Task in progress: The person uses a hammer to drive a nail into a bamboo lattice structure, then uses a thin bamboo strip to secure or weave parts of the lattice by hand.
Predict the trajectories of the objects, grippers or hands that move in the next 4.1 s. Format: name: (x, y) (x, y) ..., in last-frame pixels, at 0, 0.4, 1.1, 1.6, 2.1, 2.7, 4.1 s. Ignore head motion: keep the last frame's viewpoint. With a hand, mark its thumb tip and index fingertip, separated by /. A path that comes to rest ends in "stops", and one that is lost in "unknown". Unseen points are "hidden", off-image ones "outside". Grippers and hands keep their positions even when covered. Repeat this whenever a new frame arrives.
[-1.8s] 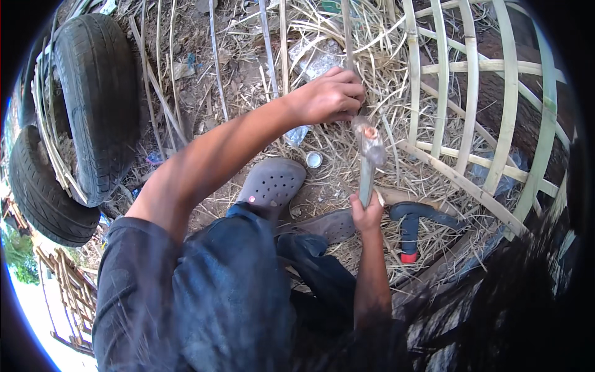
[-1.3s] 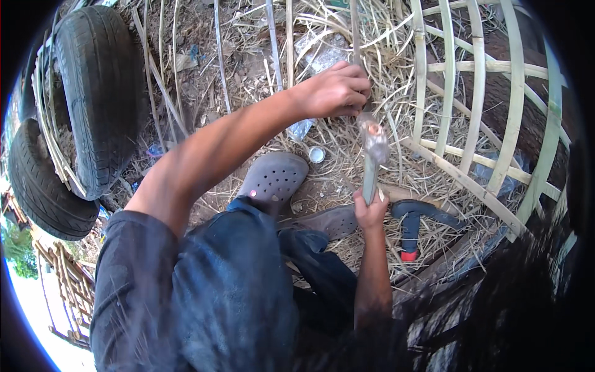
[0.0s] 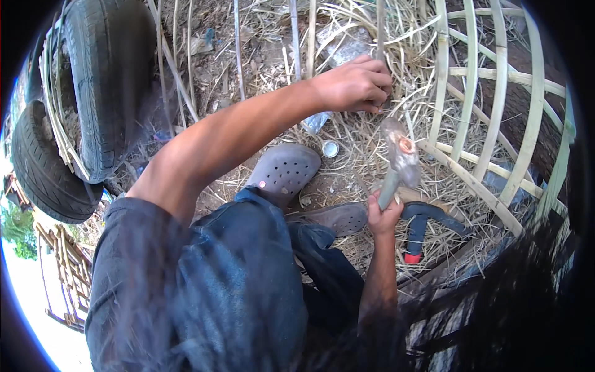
hammer with pale handle: (398, 170) (384, 153) (386, 150) (393, 159) (399, 175) (396, 171) (376, 153)
thin bamboo strip with nail: (380, 28) (374, 30) (374, 31) (380, 34) (374, 31) (373, 19) (370, 18)
left hand: (370, 111)/(372, 103) (369, 109)/(372, 103) (368, 109)/(373, 101) (370, 109)/(375, 101) (357, 125)/(397, 98) (355, 116)/(380, 79) (353, 114)/(376, 79)

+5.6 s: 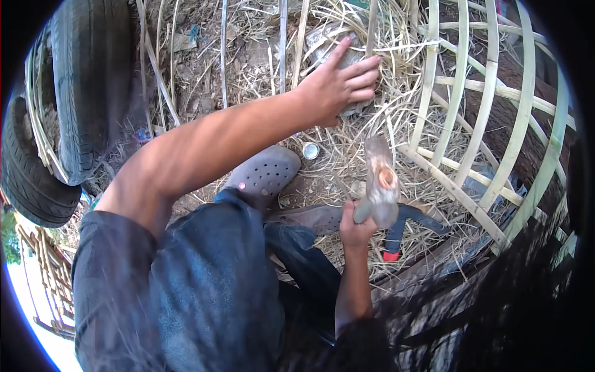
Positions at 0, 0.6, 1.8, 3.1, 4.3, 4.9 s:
hammer with pale handle: (377, 193) (377, 193) (352, 157) (366, 196) (363, 222) (374, 193)
thin bamboo strip with nail: (373, 25) (367, 26) (367, 30) (359, 51) (343, 60) (348, 59)
long flat bamboo strip: hidden hidden hidden (332, 109) (300, 138) (302, 140)
left hand: (337, 121)/(366, 87) (335, 119)/(364, 85) (331, 109)/(361, 86) (319, 134)/(306, 109) (298, 177)/(278, 136) (297, 181)/(277, 141)
right hand: (348, 203)/(348, 207) (348, 204)/(357, 204) (350, 184)/(355, 184) (344, 216)/(346, 220) (325, 233)/(330, 237) (338, 236)/(342, 247)

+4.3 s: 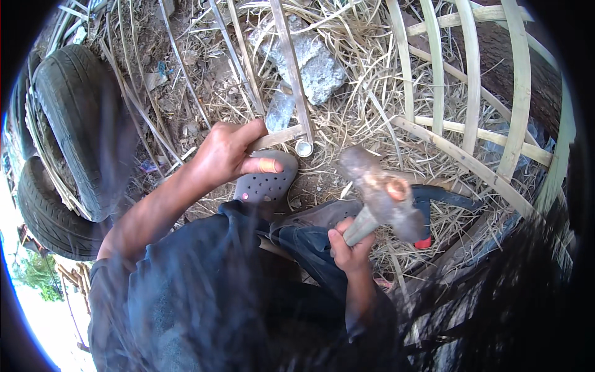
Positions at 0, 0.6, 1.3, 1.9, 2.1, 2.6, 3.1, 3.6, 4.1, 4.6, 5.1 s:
hammer with pale handle: (372, 214) (375, 180) (399, 188) (377, 192) (372, 193) (404, 196) (416, 195) (399, 159) (373, 161) (376, 164) (368, 162)
thin bamboo strip with nail: (286, 46) (288, 43) (292, 47) (300, 50) (306, 53) (308, 55) (314, 50) (310, 9) (314, 13) (320, 15) (321, 19)
long flat bamboo strip: (274, 139) (275, 141) (278, 144) (283, 147) (285, 146) (285, 145) (288, 141) (295, 101) (298, 99) stops
left hand: (278, 179)/(254, 142) (277, 184)/(251, 148) (277, 188)/(252, 151) (283, 192)/(257, 153) (283, 192)/(263, 149) (283, 190)/(258, 151) (285, 186)/(265, 146) (292, 127)/(271, 110) (297, 121)/(273, 113) (299, 123)/(276, 112) (298, 127)/(277, 113)
right hand: (332, 231)/(338, 235) (341, 234)/(346, 245) (341, 246)/(351, 255) (334, 250)/(344, 259) (329, 253)/(336, 261) (350, 253)/(359, 263) (354, 254)/(364, 262) (362, 201)/(360, 216) (355, 187)/(342, 197) (354, 188)/(340, 198) (347, 187)/(332, 202)

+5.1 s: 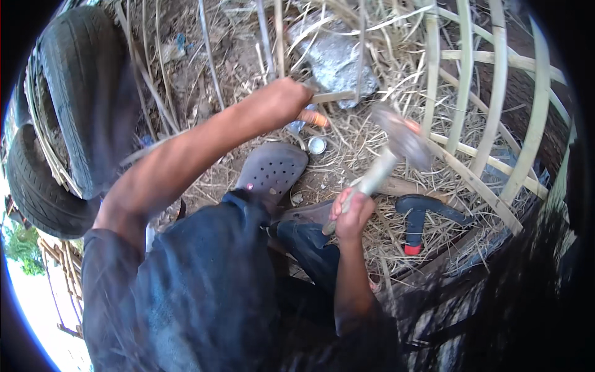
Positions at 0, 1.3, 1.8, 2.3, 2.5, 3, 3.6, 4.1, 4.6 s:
hammer with pale handle: (382, 167) (362, 175) stops
thin bamboo strip with nail: (363, 23) (370, 22) (372, 14) (387, 14) (377, 15) (368, 14) stops
long flat bamboo strip: (325, 98) (311, 131) (293, 140) (319, 119) (328, 102) (331, 97) stops
left hand: (320, 124)/(300, 106) (298, 186)/(281, 139) (278, 194)/(271, 147) (315, 160)/(287, 130) (325, 133)/(298, 110) (328, 126)/(302, 103) stops
right hand: (360, 189)/(342, 201) (377, 194)/(411, 165) (365, 134)/(375, 109) (384, 145)/(385, 114) (376, 124)/(379, 102) (367, 104)/(368, 98) stops

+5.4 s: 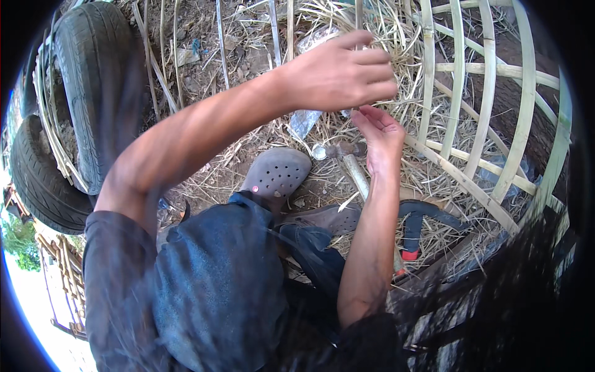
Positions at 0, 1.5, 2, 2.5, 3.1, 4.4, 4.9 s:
hammer with pale handle: hidden (342, 177) (361, 199) (364, 164) (375, 169) (385, 192) (374, 157)
left hand: (375, 92)/(380, 84) (388, 93)/(349, 79) stops
right hand: (354, 115)/(360, 106) (336, 198)/(348, 193) (335, 214)/(338, 223) (343, 184)/(345, 190) (347, 186)/(351, 186) (348, 197)/(353, 205) (352, 176)/(355, 181)

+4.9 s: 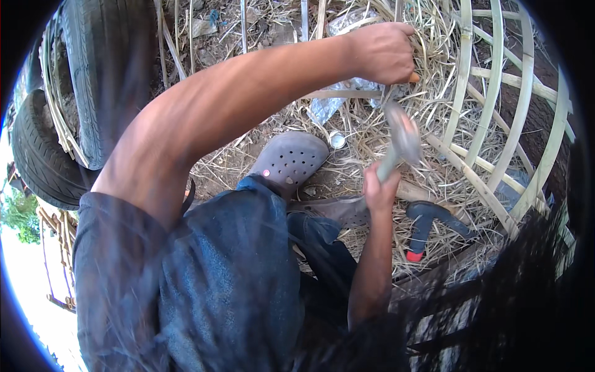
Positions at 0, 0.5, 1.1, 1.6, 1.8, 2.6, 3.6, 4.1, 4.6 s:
hammer with pale handle: (395, 153) (395, 181) (382, 158) (402, 192) (381, 157) (378, 192) (371, 216) (366, 206) (347, 251)
thin bamboo strip with nail: (400, 11) (401, 12) (386, 83) (388, 86) (383, 86) (385, 28) (329, 1) hidden hidden
long flat bamboo strip: (330, 94) (330, 94) (330, 94) (330, 94) (330, 94) (350, 105) (271, 131) (217, 202) (161, 294)
left hand: (416, 86)/(381, 68) (405, 74)/(393, 65) (426, 73)/(445, 45) (429, 74)/(444, 49) (426, 76)/(443, 50) (344, 117)/(332, 106) (287, 178)/(267, 137) unknown
right hand: (369, 170)/(370, 176) (364, 188)/(368, 194) (358, 177)/(360, 178) (367, 187)/(370, 186) (362, 173)/(364, 178) (355, 201)/(360, 196) (368, 234)/(371, 234) (361, 225)/(377, 218) (368, 270)/(392, 271)

